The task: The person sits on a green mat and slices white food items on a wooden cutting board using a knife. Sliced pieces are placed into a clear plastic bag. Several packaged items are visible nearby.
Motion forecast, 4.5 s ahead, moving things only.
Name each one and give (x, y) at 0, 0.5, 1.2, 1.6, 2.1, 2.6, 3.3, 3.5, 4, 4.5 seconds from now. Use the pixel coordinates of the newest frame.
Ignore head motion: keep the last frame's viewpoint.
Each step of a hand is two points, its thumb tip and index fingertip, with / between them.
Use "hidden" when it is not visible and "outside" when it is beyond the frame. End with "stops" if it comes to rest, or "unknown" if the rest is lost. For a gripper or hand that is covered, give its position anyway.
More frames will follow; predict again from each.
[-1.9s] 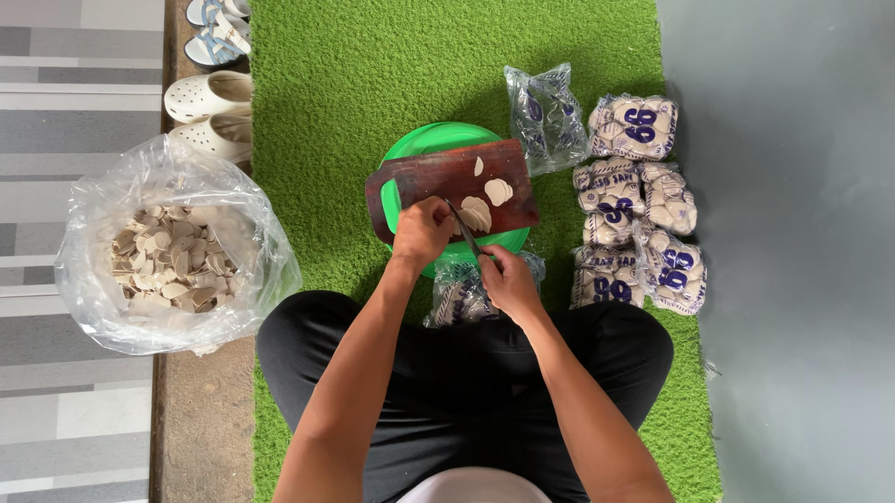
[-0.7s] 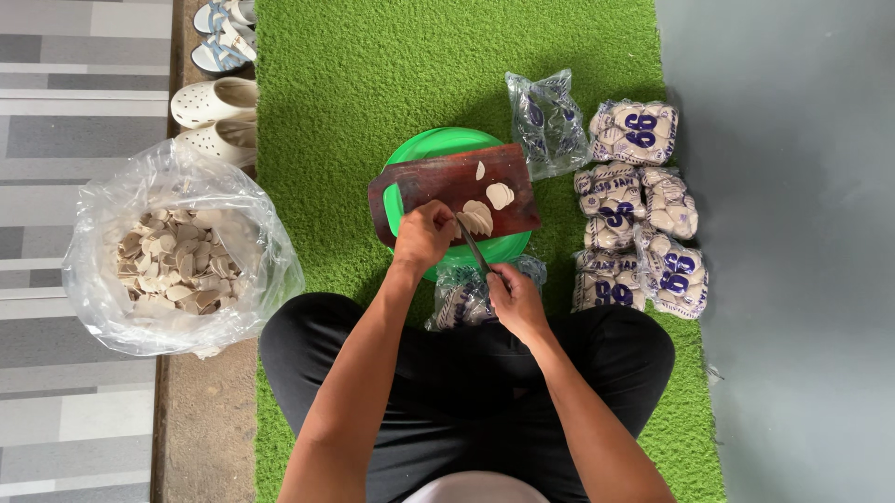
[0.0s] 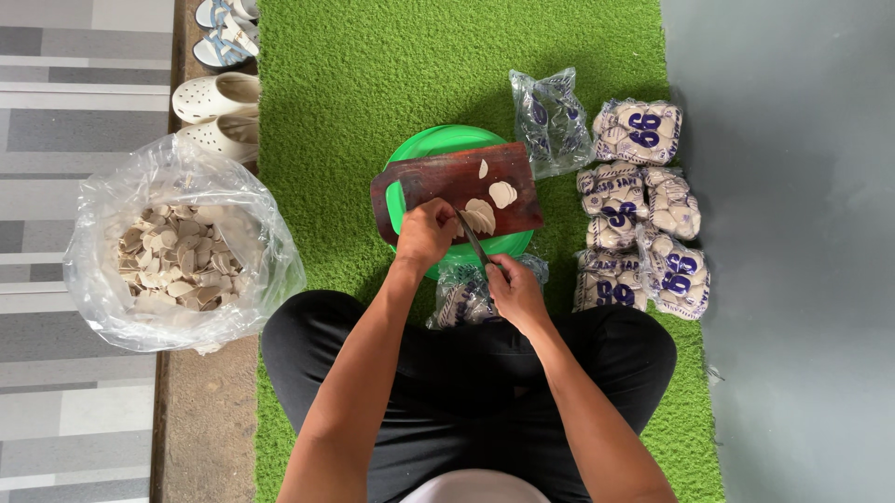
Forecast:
small kitchen knife: (477, 246) (466, 226) (474, 240) (472, 235) (469, 234) (469, 240) (464, 221) stops
right hand: (486, 267)/(480, 269) (474, 250)/(468, 248) (484, 265)/(478, 259) (483, 263)/(476, 256) (477, 259)/(469, 258) (472, 255)/(466, 254) (474, 247)/(469, 244) (473, 247)/(468, 244) stops

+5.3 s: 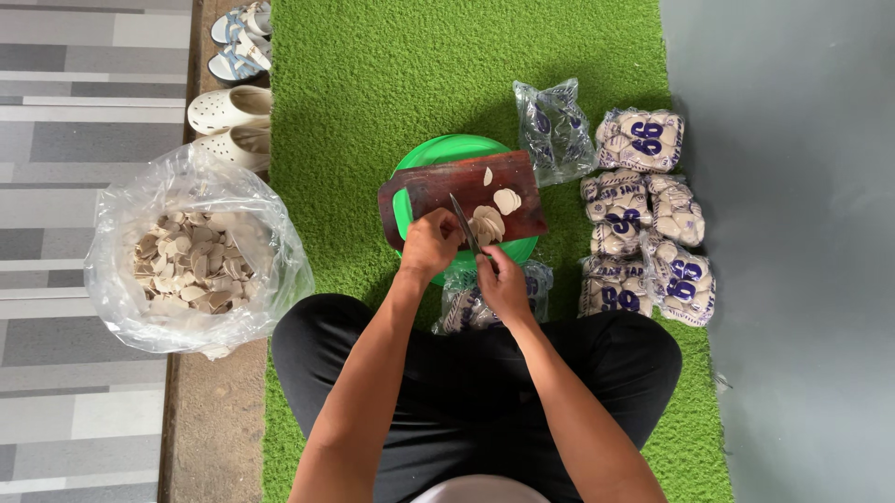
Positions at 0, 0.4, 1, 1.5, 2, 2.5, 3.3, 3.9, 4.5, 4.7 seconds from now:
small kitchen knife: (468, 232) (466, 230) (466, 226) (467, 226) (466, 224) (465, 224) (459, 222) (473, 248) (526, 207) (526, 207)
left hand: (458, 232)/(455, 226) (459, 233)/(455, 226) (457, 232)/(452, 224) (460, 229)/(450, 225) (459, 230)/(450, 227) (456, 233)/(450, 225) (453, 232)/(447, 223) (451, 230)/(450, 221) (508, 254)/(486, 213) (502, 243)/(490, 217)
right hand: (477, 258)/(473, 255) (475, 254)/(471, 250) (476, 252)/(471, 249) (475, 251)/(468, 250) (472, 250)/(466, 246) (469, 249)/(463, 242) (464, 245)/(456, 243) (481, 268)/(480, 264) (536, 236)/(533, 228) (534, 234)/(533, 227)

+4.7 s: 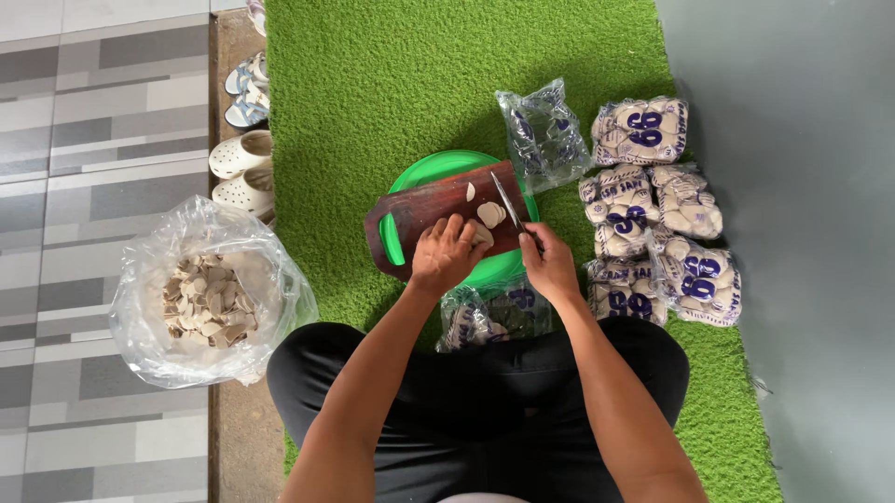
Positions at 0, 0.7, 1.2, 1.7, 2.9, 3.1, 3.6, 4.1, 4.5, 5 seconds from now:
small kitchen knife: (510, 210) (512, 204) (513, 200) (518, 205) (477, 240) (479, 240) (480, 240) (489, 222) (498, 221) (507, 217)
pile of white food slices: (480, 235) (270, 207) hidden hidden hidden hidden hidden hidden hidden hidden
small stack of white food slices: (491, 214) (491, 214) (491, 214) hidden (451, 221) (455, 221) (452, 220) (444, 209) hidden hidden
left hand: (488, 249)/(472, 224) (272, 213)/(275, 214) (234, 226)/(216, 218) (501, 227)/(500, 203) (462, 236)/(441, 205) (459, 229)/(444, 208) (457, 229)/(452, 215) (449, 217)/(439, 206) (218, 252)/(220, 259) (392, 266)/(383, 239)
right hand: (521, 236)/(522, 228) (522, 233)/(523, 226) (522, 231)/(521, 225) (524, 233)/(523, 227) (490, 250)/(485, 255) (492, 251)/(487, 257) (493, 249)/(487, 253) (505, 242)/(500, 247) (514, 241)/(508, 245) (522, 242)/(519, 247)

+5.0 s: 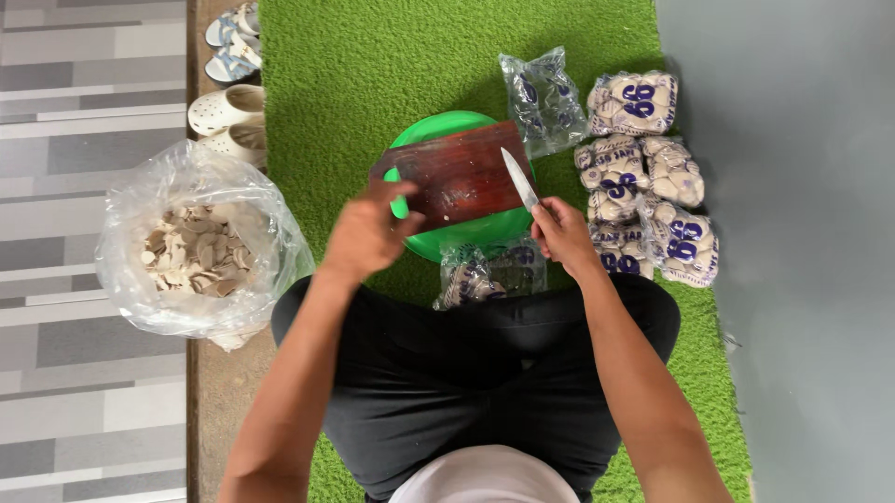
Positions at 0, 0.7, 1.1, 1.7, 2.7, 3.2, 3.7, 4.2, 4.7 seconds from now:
small kitchen knife: (522, 183) (527, 182) (527, 180) (524, 186) (511, 202) (500, 199) (492, 203) (492, 207) (483, 194)
left hand: (411, 222)/(404, 195) (495, 294)/(499, 292) (496, 279)/(503, 278) (504, 285)/(510, 270) (488, 195)/(480, 174) (480, 189)/(475, 182) (478, 191)/(471, 191) stops
right hand: (535, 207)/(531, 213) (536, 208)/(532, 214) (536, 205)/(532, 212) (534, 210)/(530, 216) (520, 227)/(524, 212) (510, 228)/(508, 213) (507, 235)/(505, 220) (505, 237)/(505, 222) (493, 218)/(490, 207)

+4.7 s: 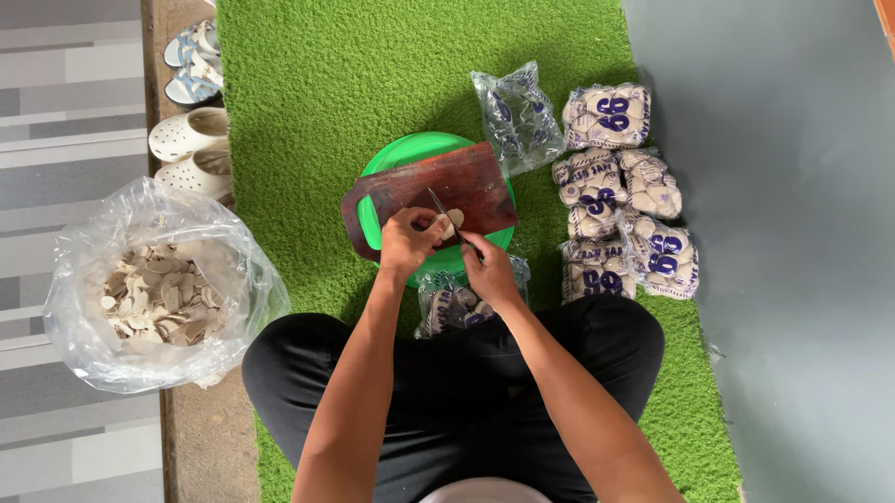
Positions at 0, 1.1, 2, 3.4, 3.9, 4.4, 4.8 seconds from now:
small kitchen knife: (450, 221) (452, 226) (451, 236) (462, 249) (451, 233) (460, 253) (441, 216)
left hand: (446, 219)/(436, 218) (444, 222)/(435, 218) (437, 216)/(417, 218) (432, 231)/(424, 212) (438, 223)/(425, 224) (440, 230)/(427, 230) (440, 232)/(427, 229)
right hand: (461, 245)/(458, 233) (467, 249)/(463, 239) (463, 259)/(456, 249) (477, 275)/(474, 262) (460, 259)/(455, 241) (473, 285)/(468, 266) (452, 238)/(451, 221)

